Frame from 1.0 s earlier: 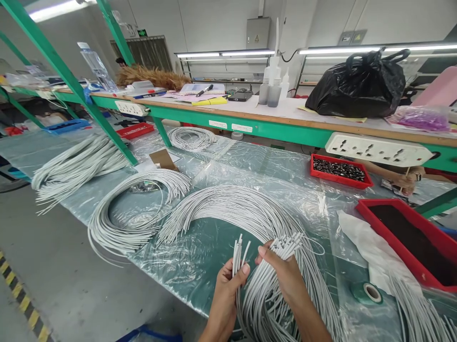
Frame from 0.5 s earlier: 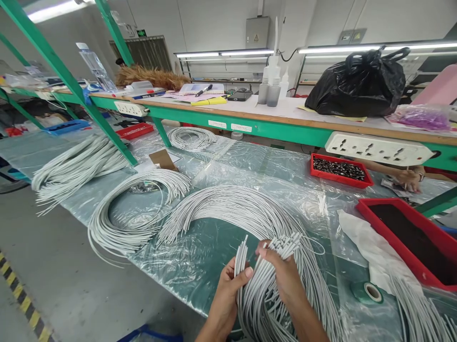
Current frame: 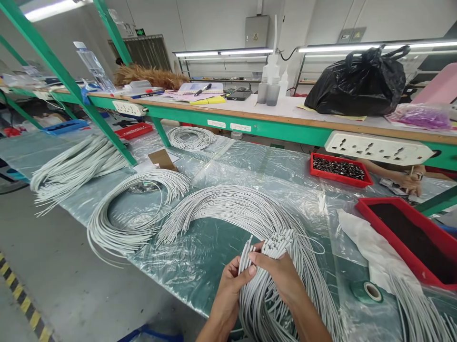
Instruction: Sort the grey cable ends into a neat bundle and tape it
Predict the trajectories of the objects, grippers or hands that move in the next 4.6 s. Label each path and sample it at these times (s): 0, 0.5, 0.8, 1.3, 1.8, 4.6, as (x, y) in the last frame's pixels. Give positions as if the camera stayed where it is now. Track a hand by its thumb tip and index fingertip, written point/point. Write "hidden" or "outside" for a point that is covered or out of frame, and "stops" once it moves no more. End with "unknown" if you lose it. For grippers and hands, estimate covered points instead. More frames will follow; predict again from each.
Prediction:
bundle of grey cables: (260, 283) (259, 285) (259, 286) (259, 285) (259, 285) (416, 322)
right hand: (251, 252)/(255, 250) (253, 252)/(257, 254) (257, 251)/(262, 253) (252, 252)/(256, 252) (254, 250)/(258, 253) outside

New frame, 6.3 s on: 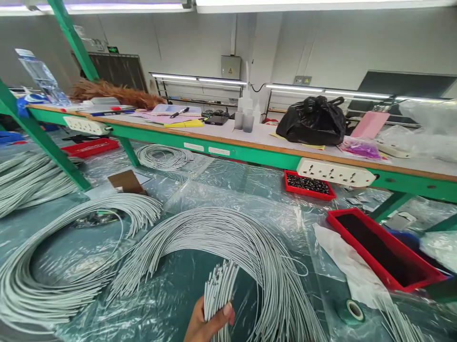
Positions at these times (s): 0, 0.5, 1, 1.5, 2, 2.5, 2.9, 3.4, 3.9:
bundle of grey cables: (217, 296) (211, 306) (206, 315) (202, 320) (205, 315) (207, 311) (207, 311) (204, 316) (204, 320)

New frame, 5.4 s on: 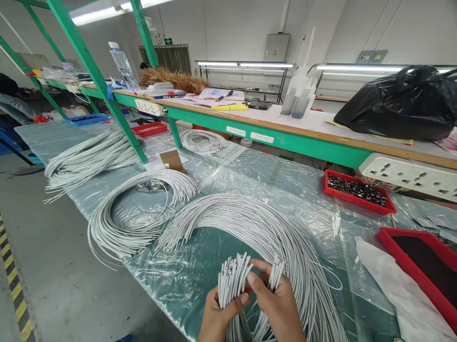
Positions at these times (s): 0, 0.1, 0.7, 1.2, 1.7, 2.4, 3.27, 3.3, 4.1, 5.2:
bundle of grey cables: (237, 292) (236, 292) (236, 292) (237, 289) (238, 290) (242, 293) (243, 296) (243, 296) (248, 296) (249, 297)
left hand: (246, 291)/(244, 288) (245, 293)/(241, 292) (245, 290)/(241, 296) (245, 288)/(240, 293) (245, 289)/(239, 291) (241, 284)/(236, 285) (244, 290)/(239, 290) stops
right hand: (253, 269)/(249, 266) (247, 272)/(243, 269) (246, 274)/(244, 282) (254, 270)/(255, 285) (265, 264)/(259, 262) (265, 261)/(265, 289) (262, 265)/(258, 285) (258, 267)/(253, 279) (247, 276)/(246, 278) (251, 271)/(250, 280)

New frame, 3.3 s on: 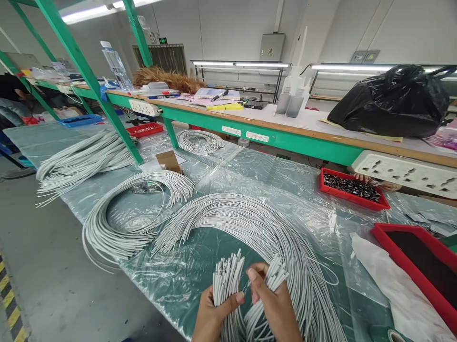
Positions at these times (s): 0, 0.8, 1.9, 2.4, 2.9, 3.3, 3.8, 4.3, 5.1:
bundle of grey cables: (241, 294) (245, 295) (246, 296) (246, 297) (248, 297) (254, 300) stops
left hand: (242, 289)/(237, 292) (244, 288)/(241, 288) (244, 288)/(239, 290) (244, 286)/(240, 288) (247, 290)/(242, 297) (238, 284)/(233, 294) (241, 286)/(237, 295) (247, 295)/(239, 304) (244, 293)/(242, 300)
right hand: (254, 266)/(250, 278) (243, 275)/(243, 277) (248, 269)/(247, 278) (245, 272)/(244, 276) (244, 270)/(246, 277) (262, 266)/(261, 275) (257, 260)/(254, 266) (259, 254)/(257, 270) (263, 253)/(254, 272)

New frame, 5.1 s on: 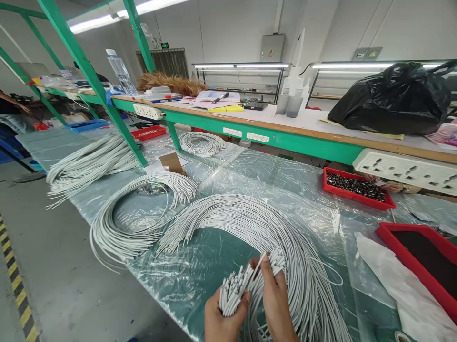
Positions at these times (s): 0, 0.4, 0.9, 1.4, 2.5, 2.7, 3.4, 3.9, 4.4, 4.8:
bundle of grey cables: (253, 296) (255, 301) (252, 300) (252, 300) (250, 302) (255, 302) (251, 302) (252, 302) (251, 305) (250, 305)
left hand: (246, 291)/(245, 298) (249, 289)/(242, 289) (246, 284)/(244, 281) (248, 286)/(244, 291) (242, 283)/(239, 289) (240, 281)/(235, 294) (246, 283)/(239, 294) (247, 285)/(241, 298) (243, 282)/(238, 282) (243, 283)/(239, 278)
right hand: (264, 252)/(256, 271) (264, 255)/(261, 270) (246, 270)/(245, 273) (252, 265)/(248, 265) (248, 267)/(249, 272) (261, 262)/(259, 272) (248, 266)/(248, 270) (246, 264)/(245, 267) (247, 270)/(249, 274) (240, 279)/(237, 277)

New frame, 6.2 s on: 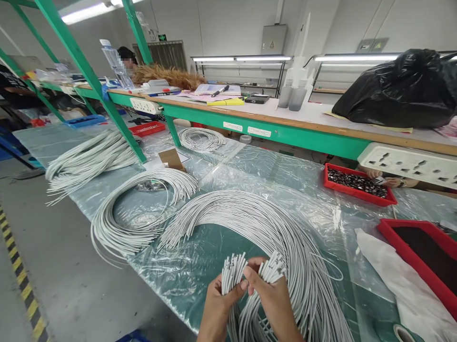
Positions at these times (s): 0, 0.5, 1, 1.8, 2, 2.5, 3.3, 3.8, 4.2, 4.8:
left hand: (248, 278)/(242, 284) (246, 280)/(241, 285) (241, 281)/(237, 282) (241, 281)/(236, 279) (244, 279)/(239, 273) (243, 277)/(237, 281) (242, 280)/(237, 290) (237, 279)/(236, 283) (238, 280)/(237, 287) (240, 279)/(238, 281)
right hand: (249, 262)/(250, 272) (258, 260)/(257, 271) (258, 260)/(258, 267) (244, 268)/(246, 273) (243, 268)/(244, 274) (250, 263)/(250, 271) (249, 264)/(248, 266) (260, 266)/(259, 273) (246, 263)/(246, 269) (244, 267)/(245, 273)

